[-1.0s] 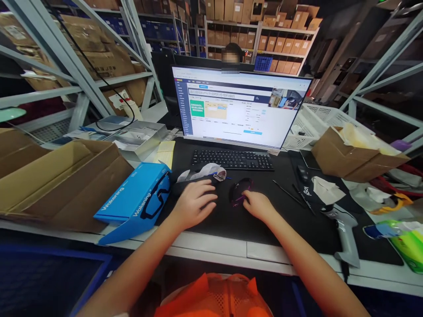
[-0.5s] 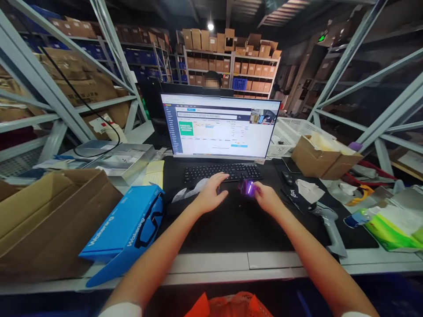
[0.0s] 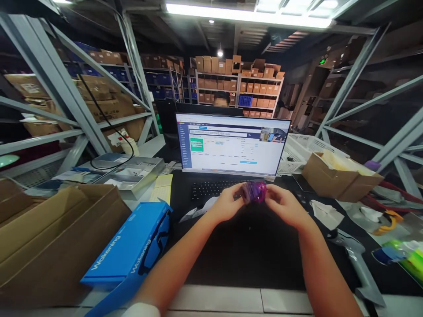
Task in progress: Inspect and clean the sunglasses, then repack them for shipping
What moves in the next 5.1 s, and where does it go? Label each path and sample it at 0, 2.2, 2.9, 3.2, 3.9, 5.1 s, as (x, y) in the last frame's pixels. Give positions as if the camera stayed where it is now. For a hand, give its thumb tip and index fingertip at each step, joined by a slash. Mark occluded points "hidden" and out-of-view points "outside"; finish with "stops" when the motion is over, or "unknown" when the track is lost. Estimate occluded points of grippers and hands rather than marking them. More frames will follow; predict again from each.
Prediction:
purple sunglasses: (253, 192) (259, 209) (262, 218) (261, 218) (252, 204) (247, 200)
white cleaning tissue: (327, 214) hidden (260, 201) (255, 203) (259, 214) (260, 213)
left hand: (250, 199)/(253, 187) (244, 202)/(254, 193) (250, 211)/(259, 190) (248, 209)/(259, 194) (250, 207)/(256, 204) (244, 199)/(243, 188)

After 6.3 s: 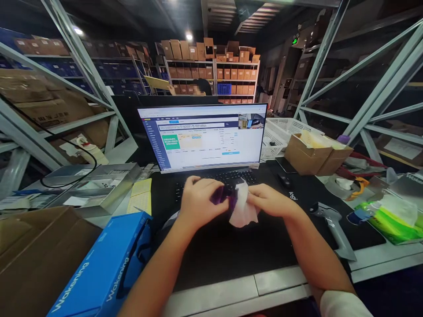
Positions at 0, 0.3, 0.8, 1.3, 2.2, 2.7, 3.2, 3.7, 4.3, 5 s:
purple sunglasses: (226, 195) (226, 201) (232, 201) (234, 197) (231, 183) (234, 186) (232, 181) (232, 183) (233, 182) (237, 183)
white cleaning tissue: (243, 207) (239, 206) (248, 205) (254, 200) (228, 199) (246, 194) (238, 198) (242, 191) (242, 193) (239, 193)
left hand: (226, 196)/(225, 189) (228, 199)/(228, 193) (227, 199)/(230, 192) (223, 195)/(226, 187) (219, 188)/(218, 182) (223, 190)/(223, 183) (218, 187)/(219, 181) (217, 187)/(219, 180) (216, 187)/(217, 180) (228, 192)/(227, 184)
right hand: (241, 196)/(243, 206) (237, 197)/(235, 211) (242, 198)/(242, 211) (252, 192)/(252, 202) (231, 198)/(223, 205) (255, 179)/(244, 186) (242, 188)/(237, 189) (245, 184)/(243, 182) (246, 184)/(242, 181) (241, 187)/(237, 186)

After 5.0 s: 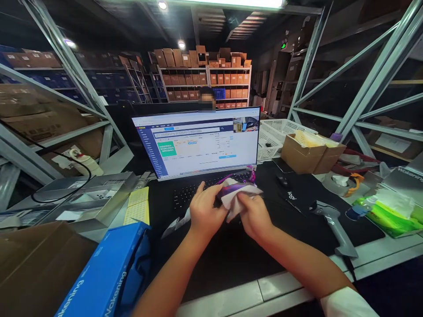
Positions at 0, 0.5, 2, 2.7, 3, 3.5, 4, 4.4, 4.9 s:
purple sunglasses: (235, 187) (239, 189) (234, 213) (234, 213) (238, 215) (233, 212) (235, 213) (229, 206) (234, 213)
white cleaning tissue: (237, 197) (240, 201) (245, 195) (241, 209) (244, 213) (244, 207) (247, 218) (250, 213) (249, 212)
left hand: (226, 196)/(224, 188) (227, 199)/(227, 188) (228, 206)/(241, 194) (235, 204)/(240, 191) (239, 213)/(240, 197) (235, 205)/(237, 191) (236, 210)/(238, 193) (226, 200)/(222, 186) (236, 206)/(240, 192)
right hand: (239, 191)/(234, 190) (238, 193)/(234, 192) (246, 207)/(245, 213) (234, 209)/(236, 206) (233, 204)/(235, 214) (234, 204)/(237, 213) (234, 211)/(240, 218) (237, 207)/(252, 215) (236, 202)/(236, 210)

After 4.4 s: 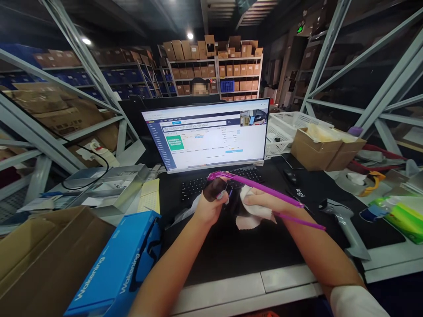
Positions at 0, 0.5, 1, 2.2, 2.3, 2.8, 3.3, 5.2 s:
purple sunglasses: (232, 199) (237, 207) (233, 200) (229, 203) (231, 203) (205, 192) (235, 211) (231, 202)
white cleaning tissue: (253, 208) (252, 207) (252, 210) (244, 209) (246, 209) (239, 208) (254, 190) (253, 199)
left hand: (229, 194)/(226, 180) (240, 200)/(244, 186) (236, 199)/(235, 183) (233, 204)/(234, 191) (238, 208)/(238, 193) (210, 182)/(201, 172) (237, 204)/(225, 201) (241, 209)/(240, 194)
right hand: (241, 201)/(255, 210) (239, 196)/(240, 204) (239, 202)/(246, 209) (234, 202)/(235, 210) (233, 200)/(239, 207) (236, 184)/(229, 188) (246, 181)/(244, 192) (249, 204)/(245, 213)

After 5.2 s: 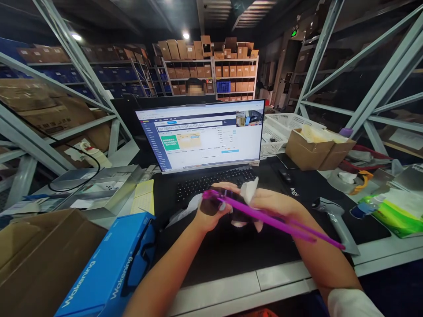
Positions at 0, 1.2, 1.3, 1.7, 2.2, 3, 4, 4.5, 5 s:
purple sunglasses: (227, 203) (234, 201) (233, 200) (237, 201) (237, 205) (229, 196) (222, 190) (217, 184) (223, 197)
white cleaning tissue: (249, 199) (256, 203) (255, 203) (245, 203) (254, 203) (257, 200) (280, 184) (281, 178) hidden
left hand: (236, 209)/(236, 194) (228, 198)/(232, 187) (226, 195)/(231, 185) (236, 199)/(238, 189) (240, 205)/(239, 190) (225, 191)/(227, 180) (220, 188)/(227, 182) (217, 181)/(214, 173) (227, 195)/(229, 181)
right hand: (245, 204)/(241, 213) (249, 199)/(250, 210) (249, 199)/(248, 210) (243, 219)/(242, 214) (240, 205)/(237, 200) (249, 197)/(247, 202) (278, 176)/(265, 186) (276, 171)/(263, 185) unknown

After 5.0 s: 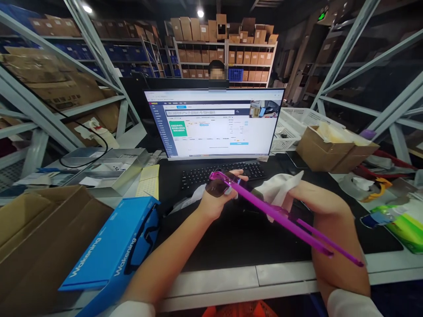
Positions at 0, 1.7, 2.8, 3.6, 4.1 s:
purple sunglasses: (231, 191) (137, 153) (121, 155) (207, 165) (200, 162)
small clear plastic sleeve: hidden hidden hidden (258, 168) (278, 178)
left hand: (237, 189)/(240, 174) (140, 151)/(135, 139) (119, 151)/(112, 140) (210, 162)/(210, 154) (201, 160)/(195, 153)

